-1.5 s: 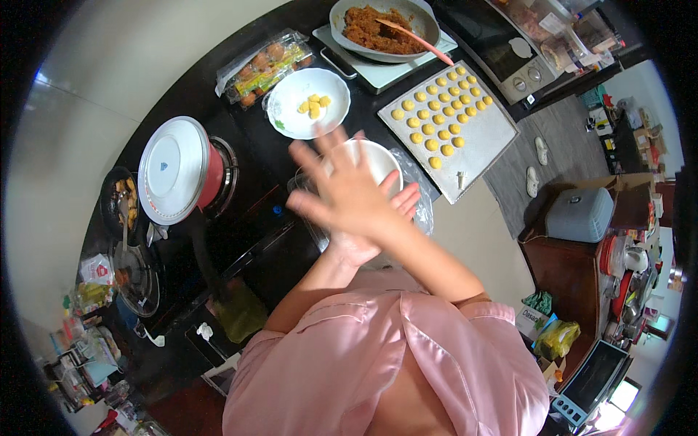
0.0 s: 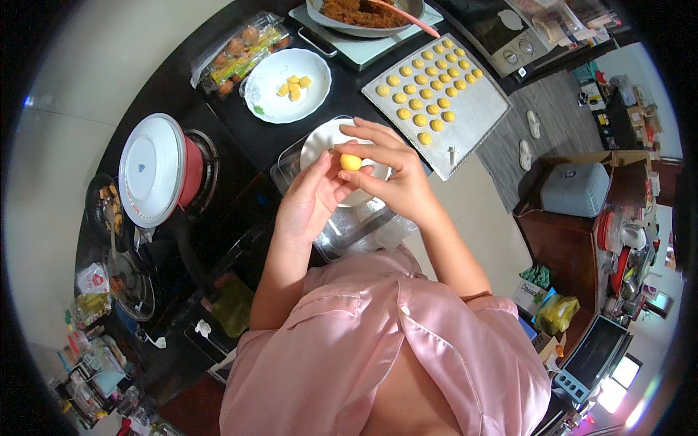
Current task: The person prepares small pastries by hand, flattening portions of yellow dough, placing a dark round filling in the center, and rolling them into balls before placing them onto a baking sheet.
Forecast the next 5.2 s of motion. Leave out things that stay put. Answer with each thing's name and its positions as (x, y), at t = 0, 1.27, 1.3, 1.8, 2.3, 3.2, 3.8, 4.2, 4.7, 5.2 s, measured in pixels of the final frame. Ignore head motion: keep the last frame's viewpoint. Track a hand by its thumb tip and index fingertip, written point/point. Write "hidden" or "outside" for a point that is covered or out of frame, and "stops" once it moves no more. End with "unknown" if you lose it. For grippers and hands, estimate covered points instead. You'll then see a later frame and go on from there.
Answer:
yellow dough piece: (350, 162) (354, 172) (357, 173) (356, 186) (361, 184) (348, 183) (296, 178) (291, 186) (307, 183) (324, 184)
brown filling ball: hidden hidden hidden hidden hidden hidden hidden hidden (349, 167) (324, 186)
left hand: (312, 153)/(348, 146) (317, 167)/(350, 154) (320, 168)/(351, 156) (336, 178)/(359, 164) (336, 183)/(362, 167) (324, 186)/(347, 173) (282, 179)/(298, 165) (276, 183)/(294, 171) (281, 175)/(308, 168) (313, 184)/(327, 167)
right hand: (348, 177)/(342, 149) (358, 171)/(352, 157) (359, 172)/(351, 159) (350, 175)/(350, 169) (345, 183)/(355, 177) (336, 198)/(341, 179) (368, 143)/(374, 148) (358, 179)/(364, 164) (356, 179)/(358, 162) (344, 198)/(341, 159)

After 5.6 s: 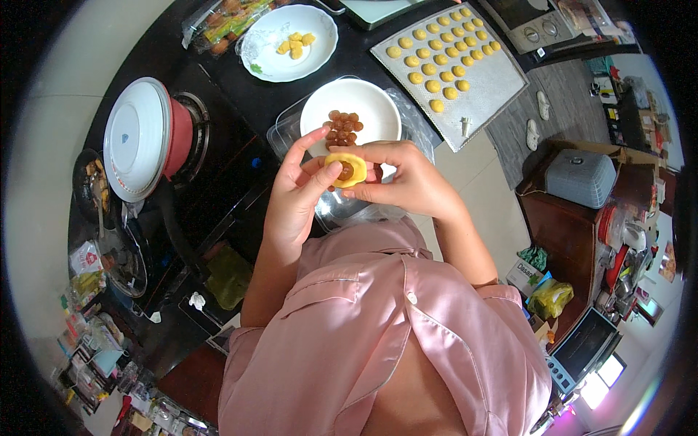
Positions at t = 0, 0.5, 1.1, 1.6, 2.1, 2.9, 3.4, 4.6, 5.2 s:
yellow dough piece: (346, 170) (352, 181) (351, 182) (348, 183) (356, 166) (359, 170) (360, 169) stops
brown filling ball: (345, 171) (352, 180) (350, 181) (354, 173) (358, 165) (358, 169) hidden hidden hidden
left hand: (332, 162)/(331, 136) (340, 180)/(347, 165) (334, 178)/(352, 168) (341, 177)/(352, 172) (326, 162)/(350, 168) (334, 166)/(358, 157) (336, 163)/(359, 151) (341, 169)/(360, 154) (329, 157)/(358, 145)
right hand: (352, 197)/(334, 154) (361, 205)/(338, 153) (359, 200)/(342, 152) (358, 191)/(336, 151) (362, 176)/(349, 141) (348, 180)/(342, 147) (359, 166)/(337, 150) (367, 166)/(336, 147) (368, 193)/(346, 146)

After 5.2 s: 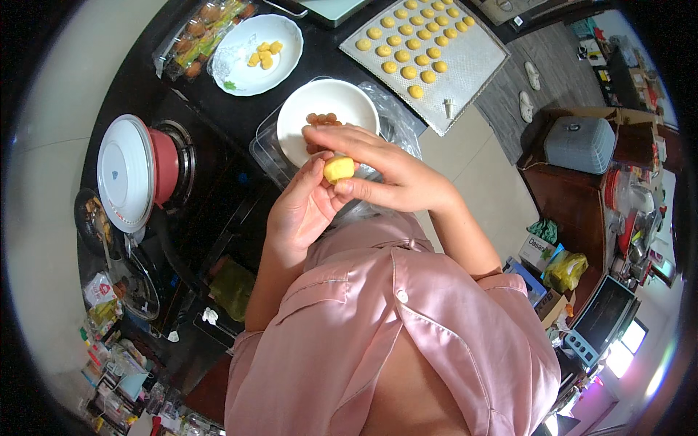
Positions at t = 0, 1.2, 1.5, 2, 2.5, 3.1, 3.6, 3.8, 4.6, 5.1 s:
yellow dough piece: (339, 169) (340, 172) (339, 161) (339, 164) (333, 165) (338, 181) (347, 185) (358, 176) (361, 145) hidden
left hand: (305, 163)/(333, 146) (317, 165)/(333, 143) (318, 164)/(335, 140) (315, 165)/(333, 145) (314, 165)/(332, 141) (324, 171)/(332, 139) (326, 174)/(353, 155) (334, 156)/(368, 157) (343, 127)/(363, 122) (292, 129)/(342, 102)
right hand: (342, 195)/(314, 151) (335, 160)/(310, 148) (354, 155)/(330, 121) (340, 167)/(314, 147) (351, 153)/(324, 128) (340, 180)/(318, 165) (338, 206)/(327, 159) (352, 201)/(340, 154) (361, 167)/(349, 123) (318, 150)/(309, 93)

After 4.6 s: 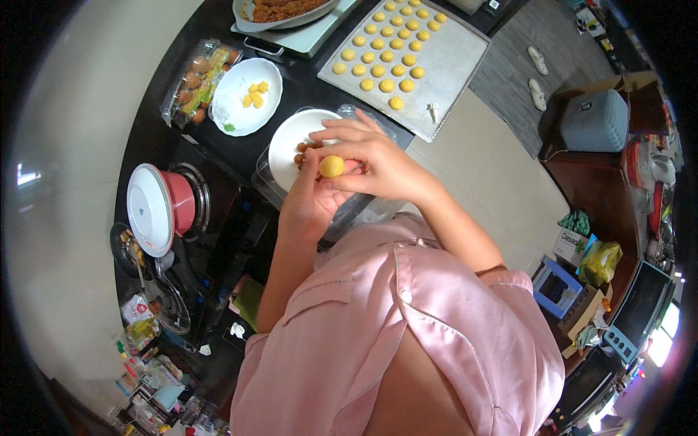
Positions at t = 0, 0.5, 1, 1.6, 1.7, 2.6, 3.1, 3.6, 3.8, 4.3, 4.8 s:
left hand: (309, 154)/(337, 144) (271, 162)/(311, 130) (291, 152)/(351, 124) (301, 148)/(352, 121) (272, 144)/(315, 112) (259, 169)/(283, 121) (289, 152)/(335, 121) (270, 167)/(314, 134) (266, 159)/(311, 125) (289, 158)/(341, 132) (253, 185)/(270, 133)
right hand: (332, 187)/(315, 150) (294, 176)/(279, 129) (302, 143)/(336, 113) (260, 196)/(240, 149) (277, 176)/(266, 131) (270, 187)/(258, 140) (254, 209)/(234, 164) (263, 244)/(232, 197) (272, 188)/(259, 140) (247, 225)/(225, 177) (272, 215)/(255, 174)

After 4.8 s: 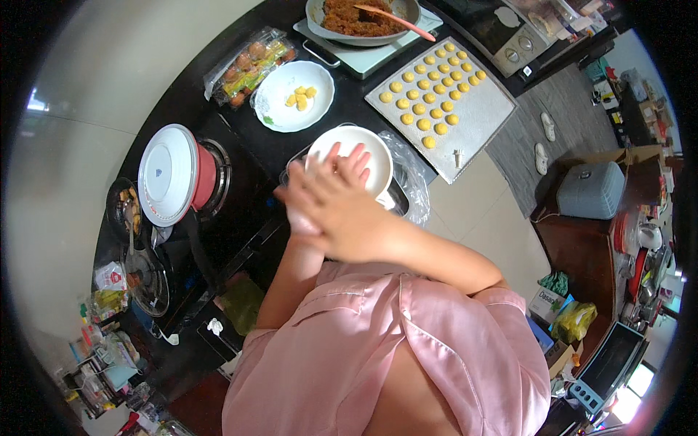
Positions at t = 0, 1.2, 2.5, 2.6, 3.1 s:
yellow dough piece: hidden hidden (374, 165) (389, 159) (458, 119)
left hand: (295, 182)/(326, 138) (298, 149)/(346, 132) (346, 146)/(384, 148) (360, 141)/(399, 147) (367, 140)/(388, 138)
right hand: (303, 216)/(295, 172) (321, 205)/(312, 157) (374, 182)/(386, 150) (388, 173)/(397, 146) (458, 121)/(465, 114)

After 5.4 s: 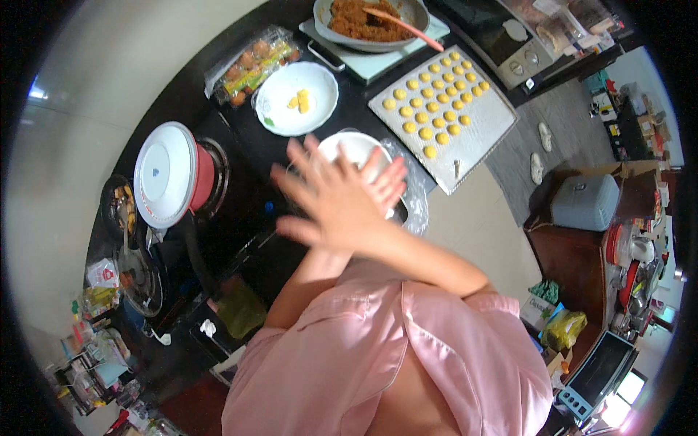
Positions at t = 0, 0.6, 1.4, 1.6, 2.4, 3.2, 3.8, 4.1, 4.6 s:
yellow dough piece: hidden hidden (362, 172) (361, 182) (359, 176) (366, 191) (371, 189) (368, 182) (359, 186)
left hand: (326, 165)/(369, 146) (328, 153)/(378, 139) (346, 167)/(363, 156) (348, 173)/(368, 155) (334, 170)/(358, 152) (350, 182)/(370, 167) (350, 188)/(374, 170) (344, 188)/(369, 172) (326, 186)/(356, 173)
right hand: (290, 213)/(292, 158) (299, 193)/(304, 143) (359, 184)/(355, 151) (359, 176)/(355, 166) (358, 182)/(362, 157) (361, 177)/(361, 177) (362, 169)/(365, 183) (354, 183)/(363, 184) (365, 168)/(354, 178)

